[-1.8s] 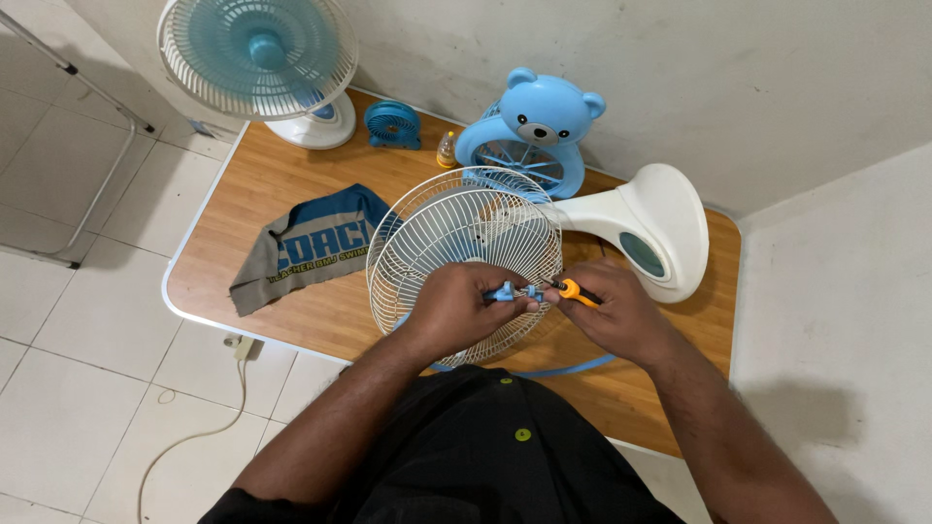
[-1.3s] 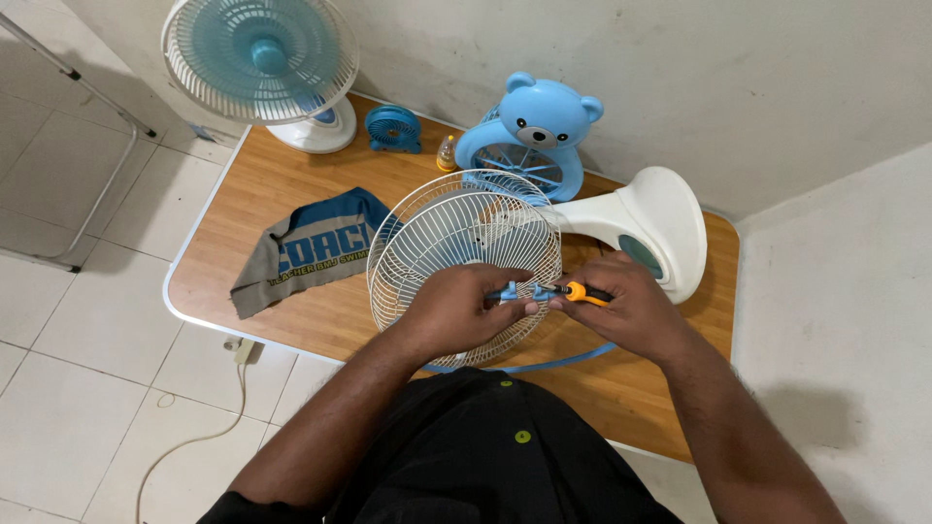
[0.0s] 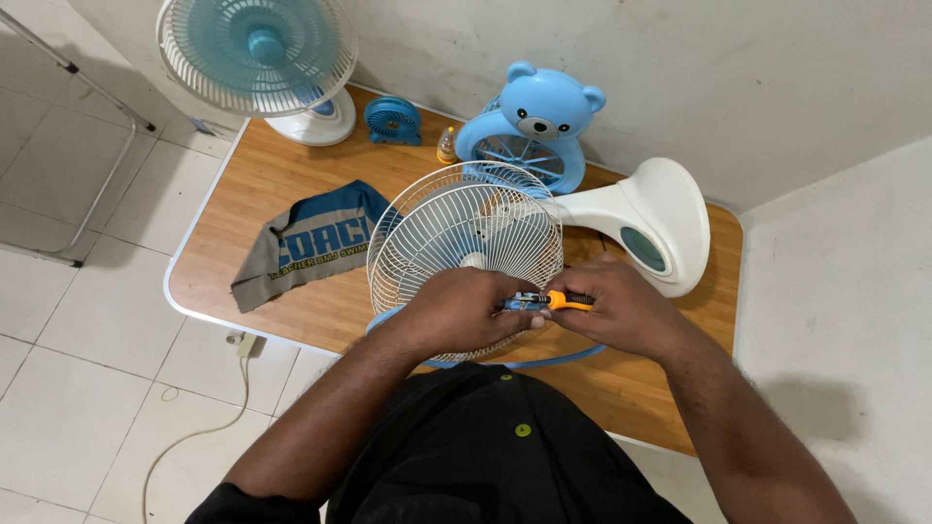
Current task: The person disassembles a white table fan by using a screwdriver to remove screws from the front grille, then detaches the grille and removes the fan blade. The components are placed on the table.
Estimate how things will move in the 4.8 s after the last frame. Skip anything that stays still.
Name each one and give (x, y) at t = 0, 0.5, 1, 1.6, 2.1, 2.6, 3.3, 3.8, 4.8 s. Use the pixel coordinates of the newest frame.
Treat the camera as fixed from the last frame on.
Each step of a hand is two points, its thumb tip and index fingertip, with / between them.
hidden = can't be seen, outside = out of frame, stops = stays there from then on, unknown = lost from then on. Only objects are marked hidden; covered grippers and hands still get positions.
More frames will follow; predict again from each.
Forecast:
orange and black screwdriver: (561, 300) (579, 292) stops
left hand: (539, 327)/(519, 314) (533, 317)/(507, 312) (525, 313)/(511, 295) (527, 316)/(512, 301) (530, 321)/(520, 308) (526, 320)/(512, 312) (521, 330)/(510, 308) (519, 330)/(506, 314) (526, 317)/(516, 299)
right hand: (550, 322)/(551, 307) (569, 314)/(566, 285) (585, 315)/(580, 294) (586, 311)/(580, 290) (600, 307)/(593, 288) (606, 299)/(597, 287) (603, 301)/(594, 289) (595, 311)/(593, 285) (599, 305)/(600, 283)

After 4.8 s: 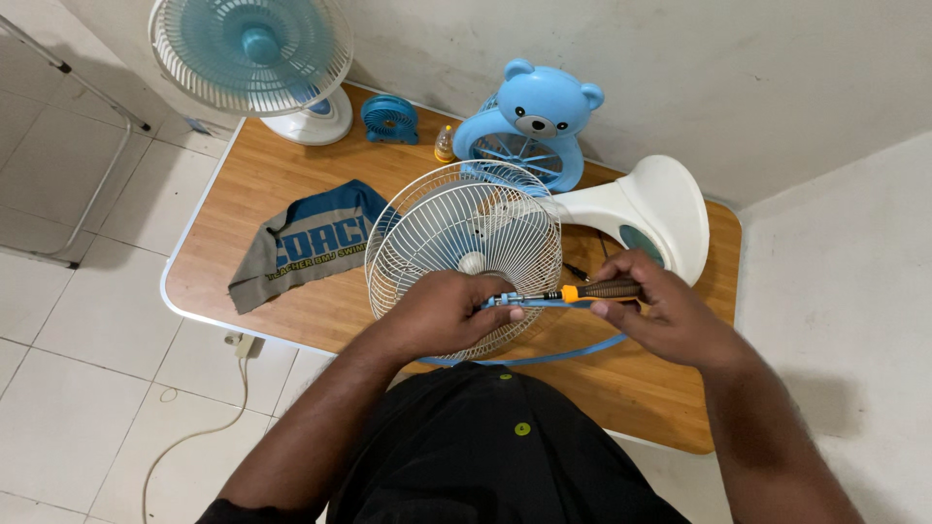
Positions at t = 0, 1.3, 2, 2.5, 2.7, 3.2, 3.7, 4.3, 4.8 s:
orange and black screwdriver: (580, 293) (566, 248) (552, 209) (550, 206) (548, 211) (549, 212) (549, 215) (553, 219) (557, 222)
blue plastic grille ring: (527, 303) (525, 261) (516, 223) (514, 221) (514, 223) (512, 225) stops
left hand: (525, 317)/(514, 299) (513, 274)/(505, 271) (506, 236)/(495, 247) (503, 232)/(493, 242) (504, 234)/(498, 243) (508, 237)/(499, 243) (509, 239)/(497, 251) stops
right hand: (598, 305)/(599, 282) (595, 244)/(594, 239) (585, 194)/(577, 203) (577, 199)/(571, 196) (573, 198)/(574, 210) (578, 204)/(575, 205) (577, 205)/(578, 213) (575, 214)/(574, 218) (568, 227)/(568, 220)

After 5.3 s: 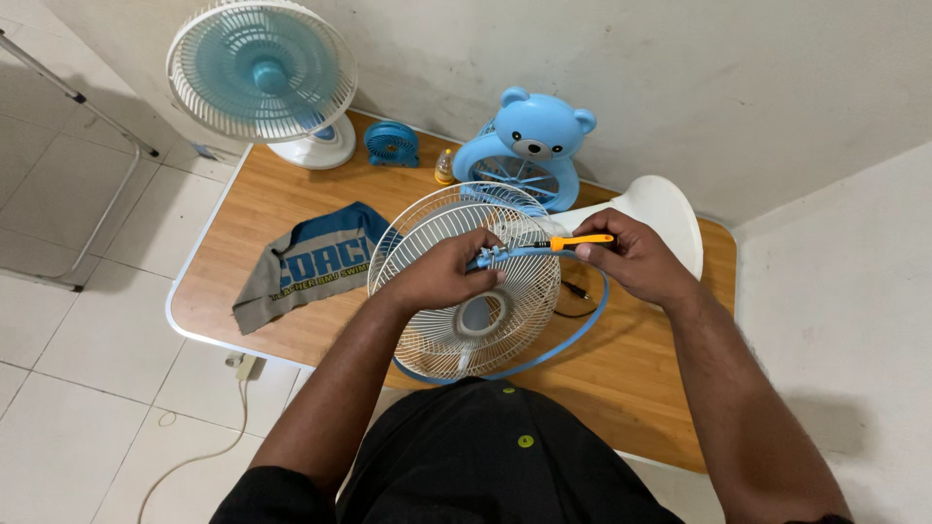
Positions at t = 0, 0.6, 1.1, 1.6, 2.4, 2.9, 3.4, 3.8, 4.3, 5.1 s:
orange and black screwdriver: (566, 242) (581, 221) (590, 230) (581, 264) (576, 270) (573, 273) (637, 247) (683, 297) (699, 395) (618, 364)
blue plastic grille ring: (515, 252) (529, 260) (531, 265) (531, 275) (531, 279) (531, 281) (515, 241) (539, 203) (621, 297) (590, 311)
left hand: (506, 278)/(505, 257) (514, 279)/(520, 259) (516, 281)/(517, 270) (512, 289)/(519, 275) (517, 292)/(521, 287) (517, 293)/(517, 295) (483, 260)/(487, 267) (493, 235)/(506, 238) (588, 310)/(593, 317) (557, 326)/(559, 332)
right hand: (579, 252)/(577, 238) (584, 233)/(591, 226) (595, 243)/(602, 227) (593, 278)/(589, 257) (593, 278)/(584, 264) (590, 273)/(589, 273) (647, 263)/(652, 247) (682, 309)/(679, 305) (703, 410)/(702, 401) (613, 371)/(622, 364)

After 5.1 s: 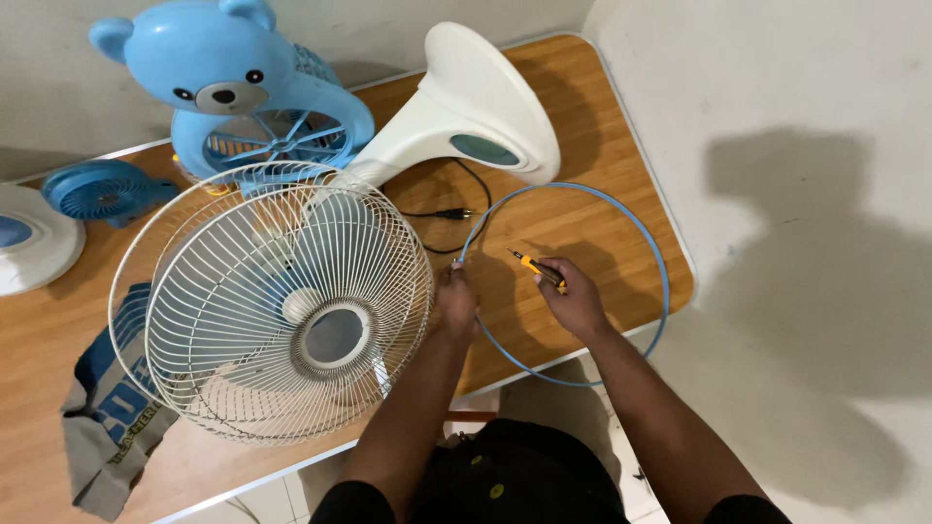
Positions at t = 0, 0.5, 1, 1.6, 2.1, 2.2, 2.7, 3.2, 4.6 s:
orange and black screwdriver: (537, 268) (506, 303) (504, 324) (423, 316) (407, 295) (402, 302) (536, 291) (734, 287) (660, 252)
blue plastic grille ring: (478, 227) (472, 238) (468, 245) stops
white wire front grille: (294, 311) (294, 311) (294, 311) (294, 311) (271, 338) (260, 346) (367, 312) (582, 321) (572, 286)
left hand: (457, 267)/(466, 269) (473, 254)/(480, 245) (458, 279)/(453, 257) (148, 437)/(116, 423) (207, 414)/(106, 431) (200, 416)/(95, 437) (221, 457)/(189, 415) (442, 330)/(403, 280) (496, 308)/(473, 267)
right hand: (537, 280)/(542, 264) (503, 323)/(510, 294) (509, 324)/(509, 311) (412, 299)/(436, 299) (387, 305)/(402, 287) (382, 313)/(389, 287) (525, 284)/(522, 249) (750, 264)/(698, 248) (645, 255)/(659, 249)

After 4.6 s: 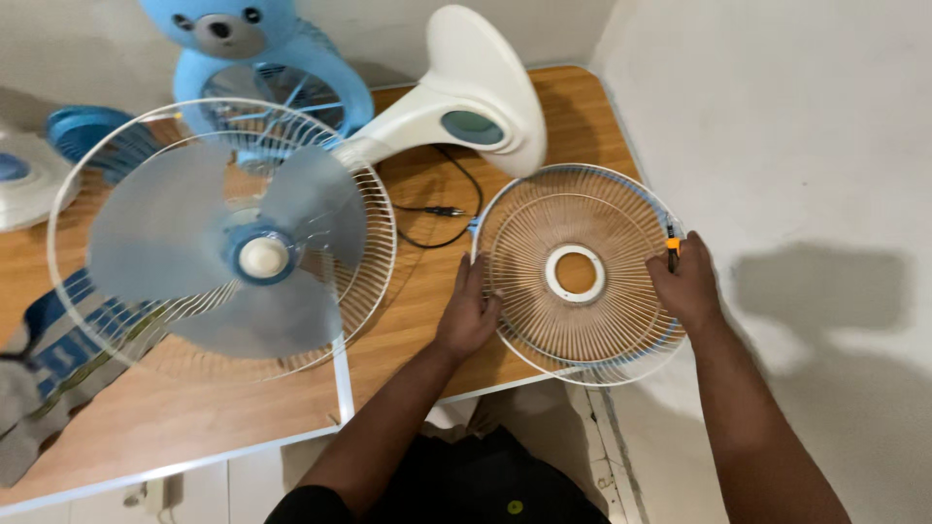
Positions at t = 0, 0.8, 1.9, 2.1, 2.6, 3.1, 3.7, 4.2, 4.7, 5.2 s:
orange and black screwdriver: (671, 247) (382, 309) (450, 333) (464, 326) (432, 349) (392, 377) stops
white wire front grille: (578, 274) (519, 322) stops
white table fan: (341, 159) (340, 167) (329, 188) (328, 189) (330, 196) (351, 187) stops
left hand: (497, 293)/(478, 250) (126, 308)/(61, 296) (135, 346)/(133, 321) (116, 337)/(128, 303) (177, 338)/(101, 310) (295, 348)/(224, 298) (314, 307)/(296, 276) (313, 315)/(296, 279) (322, 312)/(291, 271) (312, 356)/(274, 236)
right hand: (656, 259)/(670, 255) (391, 306)/(400, 309) (459, 335)/(470, 317) (467, 328)/(487, 314) (443, 315)/(462, 300) (360, 290)/(387, 289) (339, 292)/(372, 295) (336, 306)/(362, 293) (334, 313)/(343, 280) (333, 319)/(355, 293)

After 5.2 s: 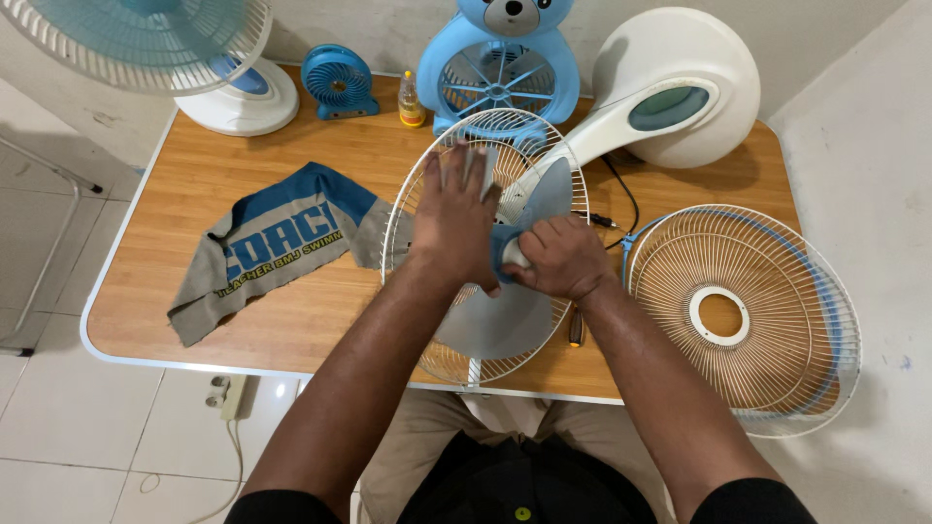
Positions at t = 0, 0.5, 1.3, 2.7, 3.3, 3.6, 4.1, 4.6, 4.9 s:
left hand: (489, 293)/(490, 181) (493, 282)/(478, 180) (504, 280)/(464, 190) (483, 275)/(491, 194) (480, 276)/(503, 204) (480, 274)/(499, 199) (493, 291)/(484, 191) (494, 296)/(469, 189) (495, 297)/(464, 191)
right hand: (505, 269)/(533, 251) (503, 258)/(531, 247) (508, 236)/(531, 241) (504, 254)/(530, 249) stops

